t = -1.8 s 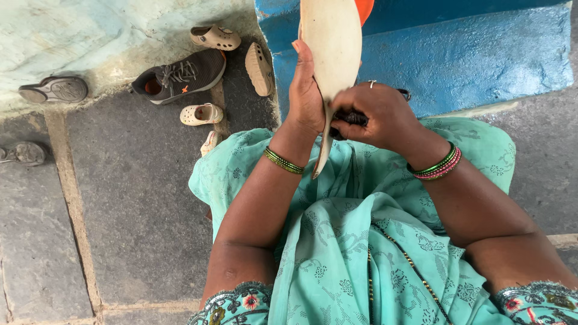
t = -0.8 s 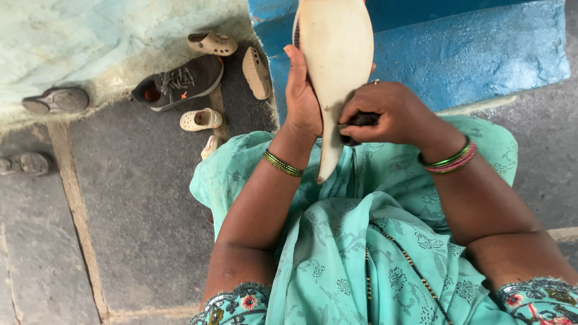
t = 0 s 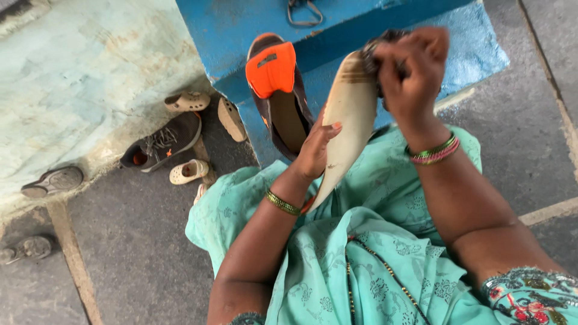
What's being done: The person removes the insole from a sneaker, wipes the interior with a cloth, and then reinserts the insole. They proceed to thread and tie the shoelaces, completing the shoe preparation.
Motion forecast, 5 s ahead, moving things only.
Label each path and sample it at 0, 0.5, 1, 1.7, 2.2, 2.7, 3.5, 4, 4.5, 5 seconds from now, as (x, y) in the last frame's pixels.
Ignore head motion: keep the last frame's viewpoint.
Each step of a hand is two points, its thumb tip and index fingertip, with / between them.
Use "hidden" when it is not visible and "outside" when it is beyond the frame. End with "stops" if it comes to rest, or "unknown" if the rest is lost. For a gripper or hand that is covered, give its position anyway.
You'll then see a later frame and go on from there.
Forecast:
orange and cream insole: (345, 125) (324, 131) (324, 135) (326, 135) (330, 133) (331, 136) (272, 105) (257, 113) (291, 145) (286, 170)
dark patterned cloth: (381, 52) (337, 75) (338, 83) (353, 76) (366, 52) (365, 57) (293, 140) (311, 145) (335, 162) (352, 134)
left hand: (335, 127)/(339, 97) (327, 125)/(326, 91) (317, 127)/(328, 101) (318, 123)/(334, 97) (324, 129)/(336, 101) (327, 132)/(340, 98) (252, 93)/(271, 77) (237, 92)/(194, 98) (308, 125)/(281, 101) (288, 149)/(273, 150)
right hand: (383, 49)/(379, 47) (329, 107)/(328, 98) (345, 80)/(339, 67) (356, 72)/(354, 63) (362, 64)/(353, 66) (361, 69)/(361, 70) (292, 163)/(290, 151) (301, 166)/(296, 124) (316, 146)/(326, 140) (331, 111)/(342, 110)

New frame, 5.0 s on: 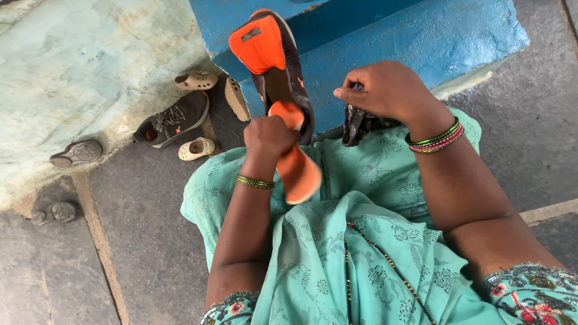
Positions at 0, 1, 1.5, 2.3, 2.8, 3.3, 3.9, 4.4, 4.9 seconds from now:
orange and cream insole: (293, 155) (310, 140) (287, 80) (295, 90) (299, 89) (298, 88) (299, 89) (296, 85) hidden
dark patterned cloth: (359, 119) (333, 150) (315, 138) (322, 124) (332, 116) (342, 114) (345, 103) (341, 106) (333, 129)
grey and orange sneaker: (278, 72) (280, 72) (283, 63) (292, 67) (295, 66) (299, 68) (301, 63) (296, 59) (291, 59)
left hand: (295, 133)/(280, 134) (298, 99)/(277, 77) (300, 98)/(300, 87) (281, 104)/(269, 98) (291, 106)/(271, 89) (293, 105)/(274, 93) (289, 102)/(273, 102) (287, 101)/(272, 93) (286, 86)/(264, 52)
right hand: (339, 94)/(350, 94) (307, 148)/(319, 142) (302, 117)/(306, 118) (308, 110)/(308, 103) (309, 112)/(319, 108) (306, 123)/(305, 123) (301, 107)/(300, 103) (299, 105)/(289, 86) (313, 113)/(307, 92)

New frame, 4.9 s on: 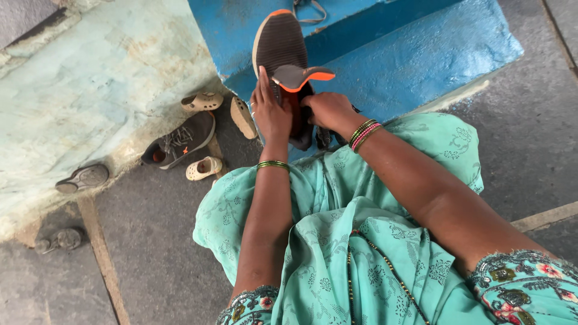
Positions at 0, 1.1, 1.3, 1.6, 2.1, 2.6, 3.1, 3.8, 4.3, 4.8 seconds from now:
dark patterned cloth: (327, 135) (317, 135) (319, 134) (318, 132) (308, 86) (278, 65) (307, 92) stops
left hand: (284, 98)/(261, 68) (272, 102)/(276, 88) (276, 100)/(277, 85) (294, 96)/(275, 84) (300, 105)/(274, 78) (295, 103)/(275, 82) (277, 113)/(272, 83) (288, 100)/(278, 84) (283, 104)/(276, 80) (292, 100)/(277, 76)
right hand: (311, 122)/(305, 102) (313, 109)/(300, 80) (314, 106)/(302, 83) (313, 108)/(303, 89) (323, 40)/(330, 36) (291, 89)/(278, 81) (320, 65)/(319, 54) (309, 107)/(312, 61) (309, 95)/(307, 63) (311, 103)/(308, 64)

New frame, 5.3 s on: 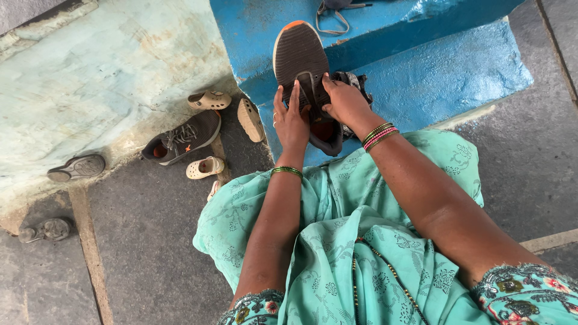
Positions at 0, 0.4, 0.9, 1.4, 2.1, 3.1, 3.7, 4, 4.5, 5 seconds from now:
grey shoelace: (332, 22) (332, 22) (320, 82) (378, 58) (352, 65) (347, 75) (298, 92) (292, 95) (274, 78) (310, 84)
left hand: (304, 110)/(296, 81) (300, 95)/(295, 80) (326, 106)/(305, 62) (334, 99)/(341, 108) (270, 90)/(284, 98) (268, 83)/(278, 76) (273, 84)/(271, 66) (250, 82)/(248, 70) (198, 89)/(191, 77) (297, 97)/(297, 98)
right hand: (324, 110)/(325, 72) (342, 57)/(332, 46) (322, 92)/(313, 84) outside outside/(438, 7) outside/(441, 10) (325, 98)/(319, 98) (293, 136)/(296, 143) (346, 69)/(341, 74) (328, 75)/(323, 86)

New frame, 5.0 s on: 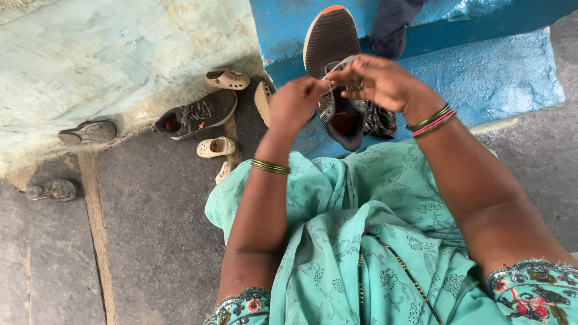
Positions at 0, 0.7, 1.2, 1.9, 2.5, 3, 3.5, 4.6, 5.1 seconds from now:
grey shoelace: (334, 72) (342, 76) (333, 93) (298, 30) (304, 58) (303, 63) (305, 65) stops
left hand: (322, 82)/(321, 84) (268, 55)/(268, 54) (319, 106)/(311, 109) (277, 60)/(273, 53) (313, 76)/(307, 82) (316, 79)/(312, 85) (319, 79)/(314, 84) (323, 88)/(326, 83) (321, 86)/(323, 80)
right hand: (357, 64)/(350, 74) outside/(507, 1) (349, 99)/(347, 94) (378, 39)/(378, 36) (354, 65)/(360, 63) (352, 70)/(361, 61) (351, 67)/(369, 53) (358, 78)/(351, 73) (352, 76)/(350, 78)

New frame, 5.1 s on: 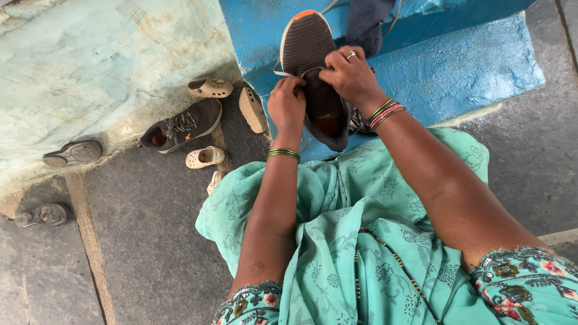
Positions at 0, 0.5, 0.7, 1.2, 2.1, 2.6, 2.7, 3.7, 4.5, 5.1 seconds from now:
grey shoelace: (284, 72) (286, 74) (287, 76) (319, 83) (307, 102) (313, 88) (312, 87) (313, 70) (309, 93) (328, 123)
left hand: (299, 88)/(301, 82) (304, 86)/(290, 86) (307, 88)/(291, 83) (325, 103)/(287, 84) (310, 92)/(310, 83) (302, 82)/(290, 73) (302, 83)/(291, 73) (323, 77)/(325, 78) (339, 100)/(286, 82) (333, 96)/(282, 78)
right hand: (328, 76)/(327, 78) (313, 81)/(311, 81) (314, 74)/(311, 75) (322, 114)/(322, 115) (319, 95)/(317, 92) (365, 37)/(370, 35) (353, 9)/(357, 10) (336, 95)/(323, 75) (322, 158)/(310, 162) (445, 236)/(432, 236)

